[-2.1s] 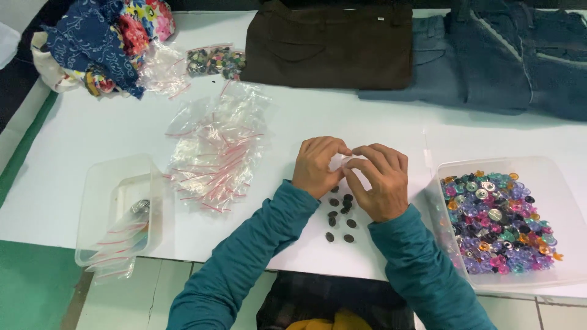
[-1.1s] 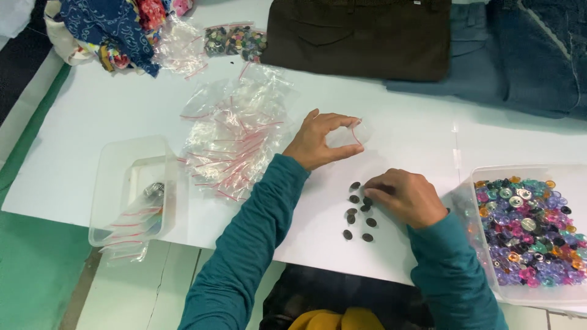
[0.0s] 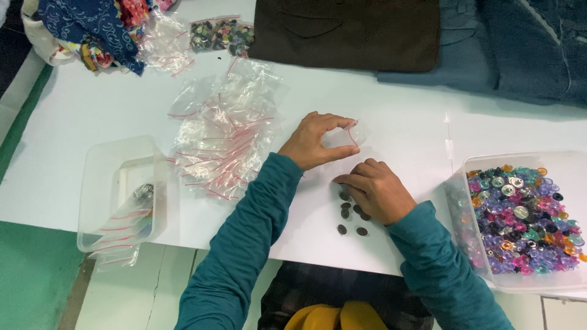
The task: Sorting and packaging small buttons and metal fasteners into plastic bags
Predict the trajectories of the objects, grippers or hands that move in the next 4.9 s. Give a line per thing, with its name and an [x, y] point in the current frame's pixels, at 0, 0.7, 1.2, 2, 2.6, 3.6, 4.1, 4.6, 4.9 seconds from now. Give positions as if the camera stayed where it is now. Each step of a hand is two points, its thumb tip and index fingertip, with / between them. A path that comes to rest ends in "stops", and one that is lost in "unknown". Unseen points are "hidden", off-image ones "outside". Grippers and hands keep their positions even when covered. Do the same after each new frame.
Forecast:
small clear zip bag with red seal: [344, 137] [355, 149] [343, 135] [360, 154] [344, 139] [360, 156] [347, 141] [347, 144] [353, 149]
dark round button: [345, 195] [345, 195] [346, 195] [388, 157] hidden hidden hidden hidden hidden
dark round button: [358, 209] [358, 209] [358, 209] [358, 209] [358, 209] [386, 159] hidden hidden hidden
dark round button: [345, 213] [345, 213] [345, 213] [345, 213] [345, 213] [345, 213] [345, 213] [345, 208] [377, 167]
dark round button: [365, 216] [365, 216] [365, 216] [365, 216] [365, 216] [386, 154] hidden hidden hidden
left hand: [355, 152]/[353, 126] [366, 168]/[365, 138] [354, 150]/[352, 121] [370, 173]/[370, 141] [357, 156]/[356, 125] [371, 175]/[373, 142] [358, 156]/[360, 125] [360, 161]/[362, 129] [366, 166]/[368, 133]
right hand: [347, 187]/[341, 182] [387, 148]/[381, 141] [348, 189]/[352, 181] [388, 148]/[389, 141] [359, 201]/[358, 183] [385, 153]/[386, 146] [350, 194]/[347, 183] [345, 210]/[340, 204] [377, 171]/[378, 160]

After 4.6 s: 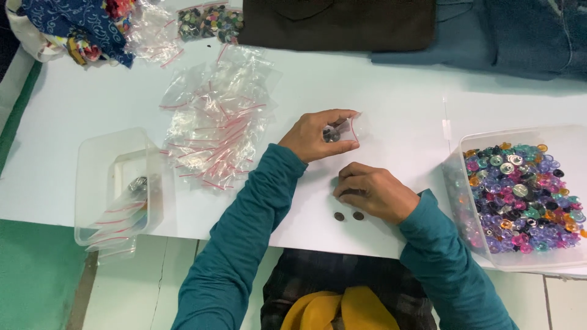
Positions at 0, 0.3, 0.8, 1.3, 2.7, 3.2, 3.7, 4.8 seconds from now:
small clear zip bag with red seal: [341, 131] [347, 135] [348, 136] [339, 126] [360, 148] [357, 156] [358, 155] [87, 211]
dark round button: [341, 197] [372, 153] hidden hidden hidden hidden hidden hidden
left hand: [355, 148]/[356, 115] [360, 153]/[362, 119] [360, 153]/[362, 119] [353, 145]/[352, 112] [373, 167]/[367, 134] [370, 145]/[370, 141] [368, 144]/[369, 139] [68, 206]/[63, 199]
right hand: [341, 199]/[336, 193] [371, 157]/[372, 146] [373, 158]/[374, 148] [342, 225]/[333, 222] [375, 153]/[384, 123] [378, 154]/[382, 128] [377, 147]/[379, 141] [89, 198]/[79, 195]

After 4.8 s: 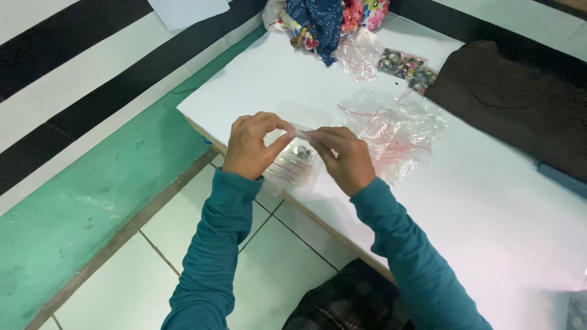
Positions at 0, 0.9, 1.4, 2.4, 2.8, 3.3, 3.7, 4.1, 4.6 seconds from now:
left hand: [294, 136]/[291, 129] [522, 287]/[539, 283] outside outside outside outside outside outside outside
right hand: [311, 140]/[307, 134] [551, 327]/[547, 307] outside outside outside outside outside outside outside

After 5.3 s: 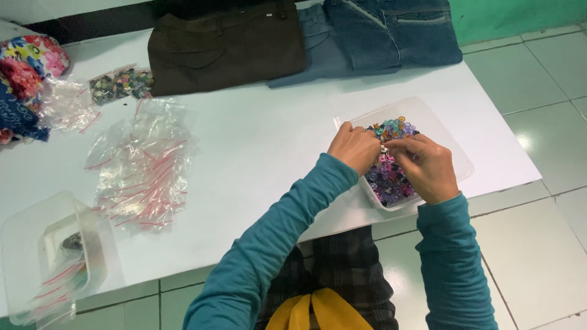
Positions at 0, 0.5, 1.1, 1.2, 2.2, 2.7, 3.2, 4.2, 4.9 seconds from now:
bronze metal fastener: hidden [286, 166] [270, 168] stops
bronze metal fastener: hidden [291, 166] [277, 170] stops
bronze metal fastener: hidden hidden hidden hidden hidden hidden hidden [343, 154] [272, 175]
bronze metal fastener: hidden hidden hidden hidden hidden hidden hidden [349, 153] [278, 174]
left hand: [372, 150]/[367, 155] [283, 171]/[280, 168] [259, 167]/[261, 163] [263, 164]/[265, 158] [394, 150]/[394, 145] [385, 159]/[384, 149] [399, 144]/[403, 138] [343, 158]/[344, 150] [272, 177]/[271, 170]
right hand: [393, 151]/[387, 145] [301, 169]/[293, 166] [283, 169]/[278, 161] [286, 174]/[280, 165] [407, 155]/[399, 153] [409, 155]/[398, 148] [418, 145]/[410, 136] [355, 161]/[349, 146] [287, 175]/[278, 170]

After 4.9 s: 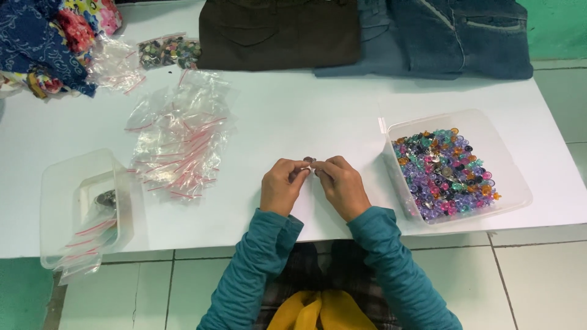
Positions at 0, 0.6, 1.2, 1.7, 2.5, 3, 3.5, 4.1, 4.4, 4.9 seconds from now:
bronze metal fastener: hidden hidden hidden hidden [423, 143] [304, 181] stops
bronze metal fastener: hidden hidden hidden hidden hidden [328, 189] [312, 179] stops
left hand: [307, 171]/[307, 164] [425, 162]/[433, 158] [433, 152]/[431, 152] [435, 141]/[441, 136] [427, 146]/[428, 138] [301, 184]/[298, 183] [295, 177]/[295, 171] [413, 155]/[422, 150] [409, 141]/[413, 140] [409, 145]/[406, 149]
right hand: [323, 172]/[314, 166] [441, 170]/[435, 162] [466, 168]/[458, 161] [433, 167]/[431, 162] [438, 162]/[442, 157] [334, 190]/[335, 189] [322, 181]/[324, 174] [445, 167]/[439, 159] [433, 150]/[427, 140] [430, 149]/[430, 147]

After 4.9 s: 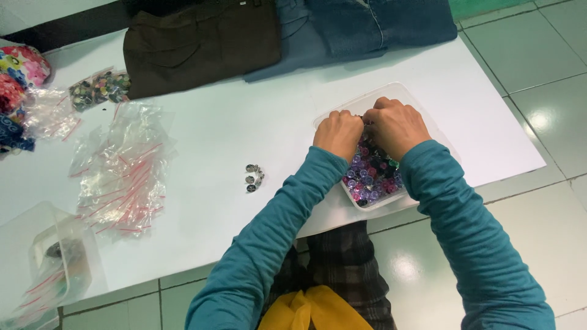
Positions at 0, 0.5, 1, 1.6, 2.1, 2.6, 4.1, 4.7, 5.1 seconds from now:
bronze metal fastener: hidden hidden [307, 171] [256, 195] [254, 199] stops
bronze metal fastener: hidden hidden [318, 164] [263, 196] stops
left hand: [351, 129]/[349, 133] [358, 118]/[360, 115] [298, 176]/[297, 171] [247, 200]/[241, 201] [241, 200]/[238, 195] [235, 198]/[231, 187] [298, 189]/[300, 179] [367, 154]/[377, 148] [373, 138]/[374, 131]
right hand: [371, 128]/[371, 126] [371, 119]/[373, 117] [320, 161]/[319, 157] [262, 192]/[264, 191] [259, 194]/[258, 191] [255, 193]/[254, 183] [324, 235]/[319, 223] [397, 159]/[397, 157] [399, 146]/[399, 146]

